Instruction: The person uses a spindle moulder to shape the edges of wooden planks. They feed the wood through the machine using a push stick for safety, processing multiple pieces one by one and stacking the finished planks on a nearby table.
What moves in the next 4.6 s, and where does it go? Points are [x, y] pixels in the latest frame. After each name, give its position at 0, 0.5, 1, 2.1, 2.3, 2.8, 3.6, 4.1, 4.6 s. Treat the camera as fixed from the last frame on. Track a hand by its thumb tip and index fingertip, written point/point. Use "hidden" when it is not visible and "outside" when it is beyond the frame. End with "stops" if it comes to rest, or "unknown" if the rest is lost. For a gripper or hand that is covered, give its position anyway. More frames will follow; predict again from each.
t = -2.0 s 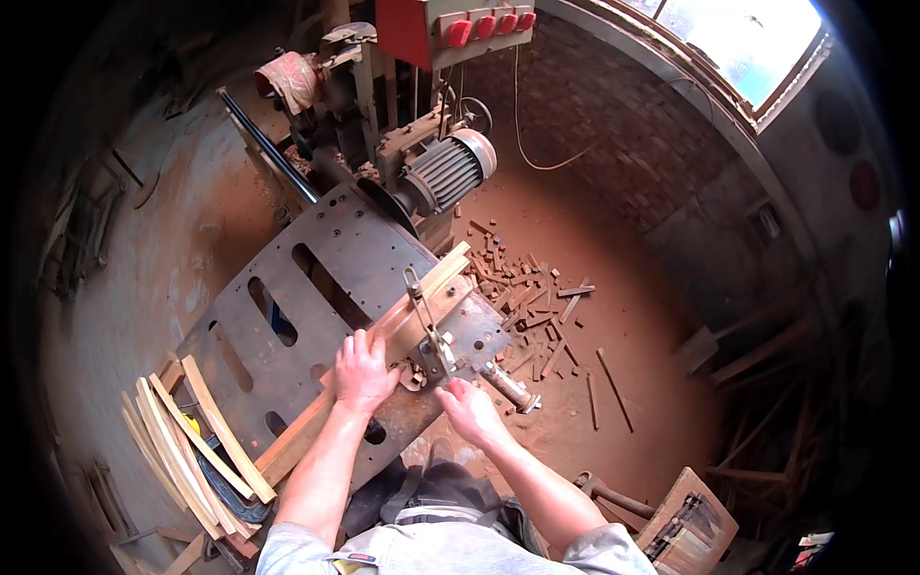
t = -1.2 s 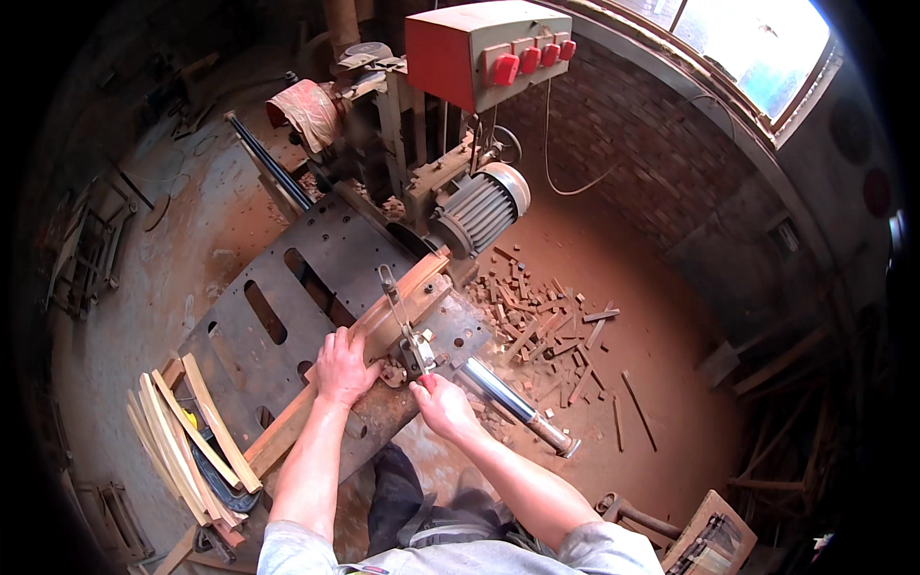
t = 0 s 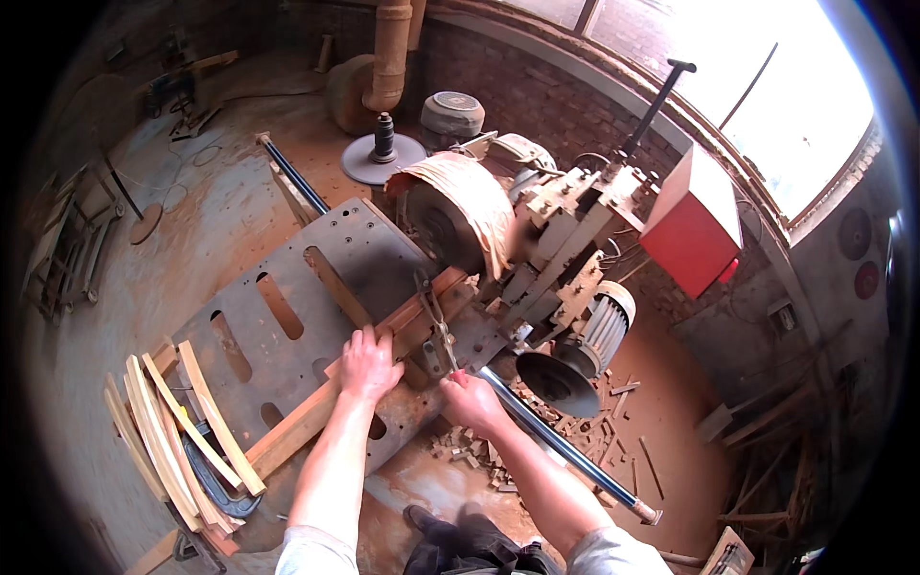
slotted metal sliding table: [323, 331] [299, 297] [270, 252] [247, 206] [242, 203] [235, 187] [236, 237] [283, 328] [385, 432]
toggle clamp with red handle: [443, 333] [401, 290] [349, 242] [304, 181] [293, 171] [288, 163] [319, 207] [416, 303] [549, 424]
tan wooden plank: [402, 325] [369, 289] [330, 242] [291, 194] [290, 199] [282, 183] [237, 263] [315, 408] [461, 549]
reddish wooden plank: [397, 318] [365, 282] [325, 236] [288, 190] [287, 195] [279, 177] [225, 257] [296, 398] [440, 549]
left hand: [397, 364]/[387, 331] [367, 328]/[359, 296] [320, 278]/[314, 248] [286, 207]/[276, 194] [282, 201]/[277, 202] [273, 183]/[274, 182] [218, 286]/[226, 277] [304, 455]/[291, 424] outside/[450, 560]
right hand: [444, 381]/[451, 394] [405, 335]/[416, 354] [344, 282]/[352, 297] [301, 218]/[316, 222] [293, 205]/[305, 212] [293, 199]/[299, 203] [322, 231]/[327, 237] [422, 336]/[426, 345] [553, 452]/[551, 455]

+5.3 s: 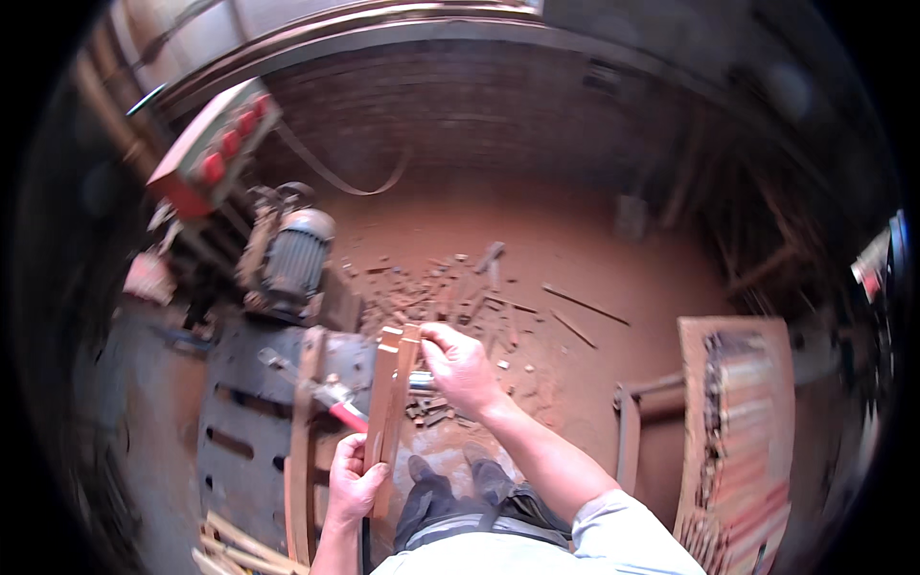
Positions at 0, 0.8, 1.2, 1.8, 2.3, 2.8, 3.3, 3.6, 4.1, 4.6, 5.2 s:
toggle clamp with red handle: [319, 390] [319, 390] [319, 390] [319, 390] [319, 390] [319, 390] [318, 376] [320, 373] [321, 364] [324, 363] [332, 358]
tan wooden plank: [397, 420] [627, 374] [742, 353] [746, 362] hidden hidden hidden hidden hidden hidden hidden
reddish wooden plank: [379, 420] [587, 345] [482, 304] [470, 307] [475, 330] [302, 459] [295, 416] [319, 378] [324, 378] [326, 374] [326, 368]
left hand: [388, 467]/[370, 436] [568, 382]/[566, 366] [465, 383]/[453, 367] [447, 389]/[442, 380] [505, 356]/[496, 351] [310, 469]/[302, 460] [299, 425]/[294, 425] [320, 388]/[324, 389] [322, 376]/[329, 377] [326, 374]/[329, 375] [272, 450]/[267, 444]
right hand: [421, 343]/[417, 331] [624, 368]/[613, 375] [743, 346]/[744, 349] [748, 352]/[751, 356] [531, 415]/[535, 363] [386, 423]/[357, 375] [355, 408]/[363, 411] [357, 404]/[365, 406] [365, 394]/[374, 398] [363, 390]/[374, 396] [372, 383]/[379, 384]

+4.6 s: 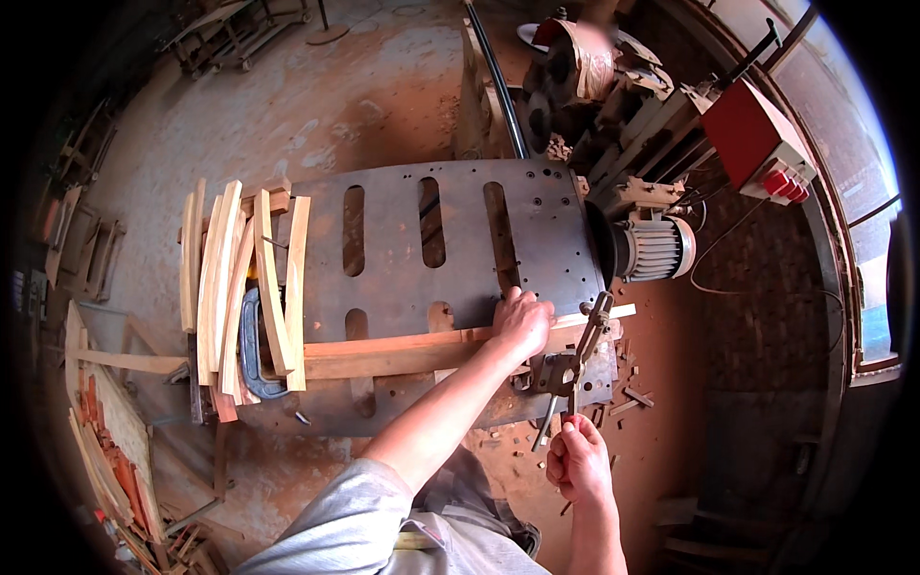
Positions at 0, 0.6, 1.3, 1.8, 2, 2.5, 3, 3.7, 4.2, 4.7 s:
slotted metal sliding table: [434, 292] [434, 292] [434, 292] [434, 292] [434, 292] [434, 292] [434, 292] [434, 292] [463, 276] [455, 268]
toggle clamp with red handle: [582, 356] [585, 354] [588, 352] [576, 357] [570, 354] [576, 359] [562, 367] [571, 366] [550, 354] [544, 336]
pale curved wooden plank: [269, 283] [269, 283] [276, 234] [487, 307] [523, 309] [542, 310] [557, 309] [545, 310] [545, 305] [541, 292]
left hand: [549, 320]/[545, 319] [429, 289]/[431, 274] [272, 292]/[283, 278] [454, 325]/[451, 310] [487, 321]/[492, 307] [519, 313]/[521, 309] [518, 320]/[520, 301] [523, 359]/[532, 316] [519, 355]/[534, 316] [516, 341]/[528, 302]
right hand: [567, 421]/[561, 428] [571, 415]/[572, 422] [571, 414]/[569, 423] [559, 414]/[557, 424] [555, 417]/[552, 421] [561, 420]/[559, 424] [633, 331]/[636, 323] [568, 423]/[596, 398] [535, 405]/[535, 404] [532, 390]/[532, 388]

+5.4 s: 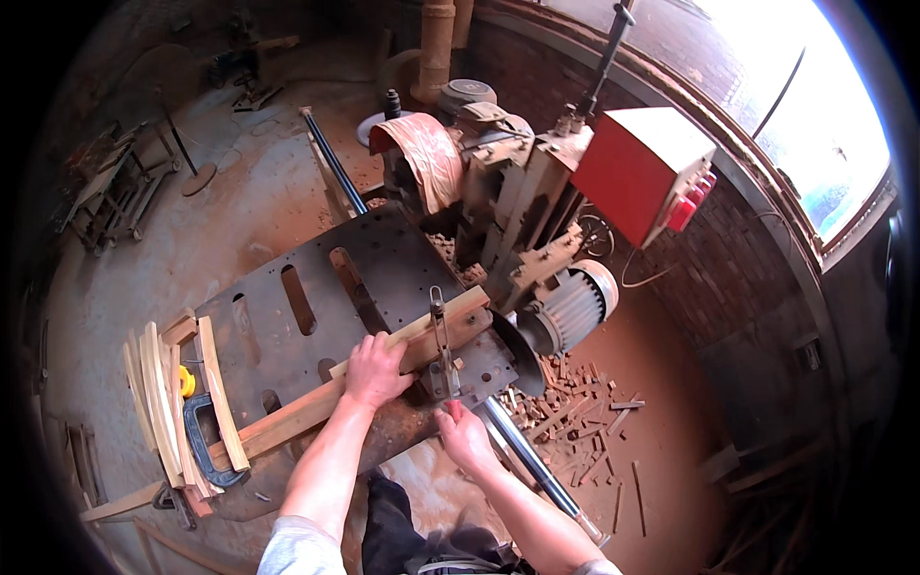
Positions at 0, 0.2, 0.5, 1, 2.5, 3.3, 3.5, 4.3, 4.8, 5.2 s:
slotted metal sliding table: [331, 345] [334, 340] [335, 330] [314, 320] [254, 235] [241, 224] [250, 245] [345, 390] [432, 493] [516, 546]
toggle clamp with red handle: [446, 359] [448, 354] [447, 347] [426, 328] [321, 220] [307, 206] [317, 217] [449, 368] [566, 462] [630, 519]
reddish wooden plank: [414, 336] [414, 336] [411, 331] [387, 315] [302, 213] [264, 200] [223, 254] [355, 493] outside outside
pale curved wooden plank: [408, 329] [409, 328] [404, 324] [381, 307] [300, 211] [260, 199] [218, 252] [323, 473] outside outside
left hand: [410, 377]/[404, 343] [411, 375]/[405, 341] [410, 366]/[403, 335] [390, 350]/[382, 319] [297, 229]/[287, 221] [252, 213]/[256, 207] [207, 276]/[220, 267] [338, 529]/[325, 487] outside outside
right hand: [438, 410]/[445, 407] [441, 407]/[444, 410] [443, 401]/[447, 410] [426, 381]/[436, 393] [312, 250]/[331, 249] [305, 229]/[308, 240] [311, 244]/[318, 254] [448, 403]/[456, 420] [573, 487]/[573, 489] [639, 531]/[636, 534]

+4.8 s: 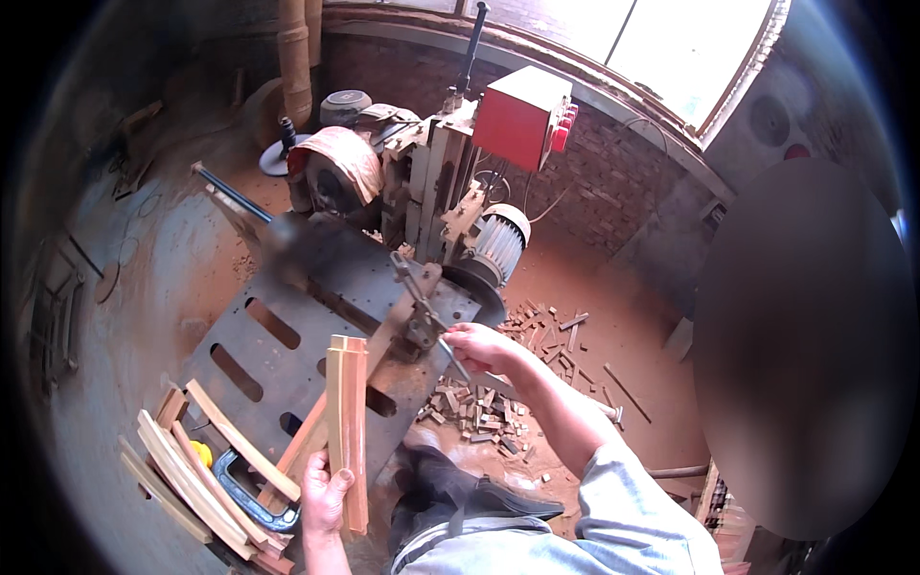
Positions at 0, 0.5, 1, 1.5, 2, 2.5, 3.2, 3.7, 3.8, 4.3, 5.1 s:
slotted metal sliding table: [316, 362] [385, 401] [440, 427] stops
toggle clamp with red handle: [427, 310] [527, 373] [594, 382] [594, 382] [594, 382] [594, 382] [594, 382] [578, 380] [576, 379] [573, 381] [579, 369]
reddish wooden plank: [355, 436] [467, 466] [664, 397] [735, 435] [740, 469] hidden hidden hidden hidden hidden hidden
pale curved wooden plank: [338, 431] [468, 473] [670, 385] [676, 380] [644, 333] [674, 386] [598, 463] [528, 389] [533, 375] [530, 379] [538, 371]
pale curved wooden plank: [239, 443] [239, 443] [239, 443] [239, 443] [239, 443] [239, 443] [239, 443] [239, 443] [239, 443] [239, 443] [388, 540]
left hand: [351, 471]/[338, 448] [464, 503]/[449, 482] [643, 432]/[636, 410] [648, 432]/[642, 413] [612, 427]/[604, 414] [649, 414]/[642, 410] [557, 487]/[554, 462] [514, 407]/[502, 411] [520, 390]/[514, 395] [518, 398]/[517, 392] [425, 549]/[412, 561]
right hand: [442, 335]/[445, 340] [545, 387]/[545, 395] [665, 426]/[649, 418] [736, 432]/[732, 436] [749, 458]/[747, 462] [750, 431]/[747, 438] [635, 464]/[622, 444] [611, 423]/[605, 402] [611, 419]/[604, 401] [611, 422]/[603, 400] [617, 403]/[605, 385]

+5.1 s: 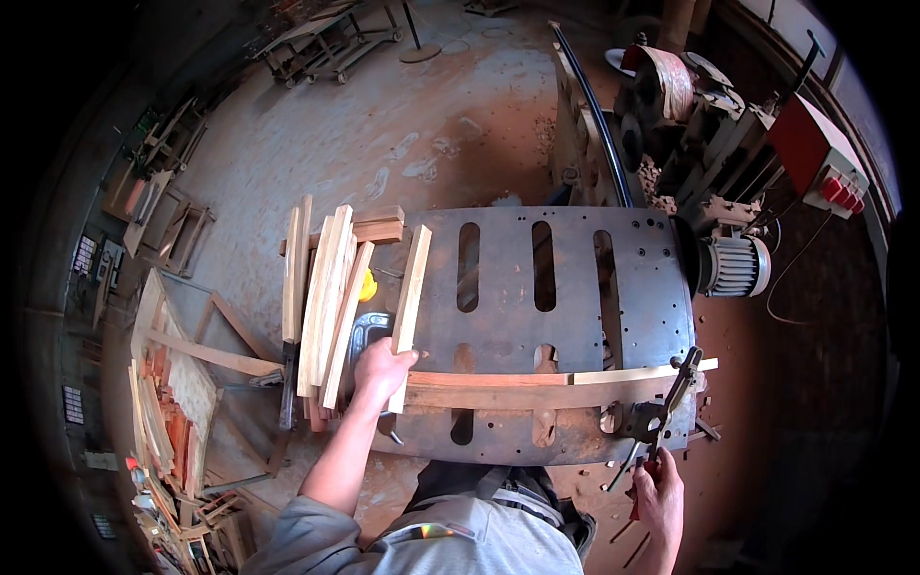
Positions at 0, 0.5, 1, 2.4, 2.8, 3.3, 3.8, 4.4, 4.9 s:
slotted metal sliding table: [532, 328] [532, 328] [532, 328] [532, 328] [532, 328] [573, 321] [567, 309] [565, 301] [549, 289]
toggle clamp with red handle: [666, 413] [663, 421] [664, 412] [662, 416] [662, 416] [648, 404] [647, 385] [648, 383] [648, 372]
pale curved wooden plank: [647, 372] [647, 372] [647, 372] [640, 371] [632, 369] [634, 366] [632, 348] [627, 340] [629, 327]
pale curved wooden plank: [407, 316] [552, 286] [654, 344] [650, 358] [654, 356] [661, 358] [661, 353] [652, 355] [644, 349]
left hand: [414, 353]/[398, 349] [487, 334]/[483, 308] [584, 356]/[589, 339] [616, 363]/[616, 359] [605, 406]/[622, 359] [604, 405]/[623, 362] [603, 382]/[623, 346] [606, 374]/[624, 340] [607, 360]/[622, 333]
right hand: [641, 473]/[658, 453] [657, 470]/[676, 452] [623, 481]/[648, 460] [707, 367]/[713, 360] [657, 440]/[689, 424] [615, 448]/[618, 448] [614, 428]/[612, 434] [615, 421]/[615, 420] [619, 407]/[619, 401]

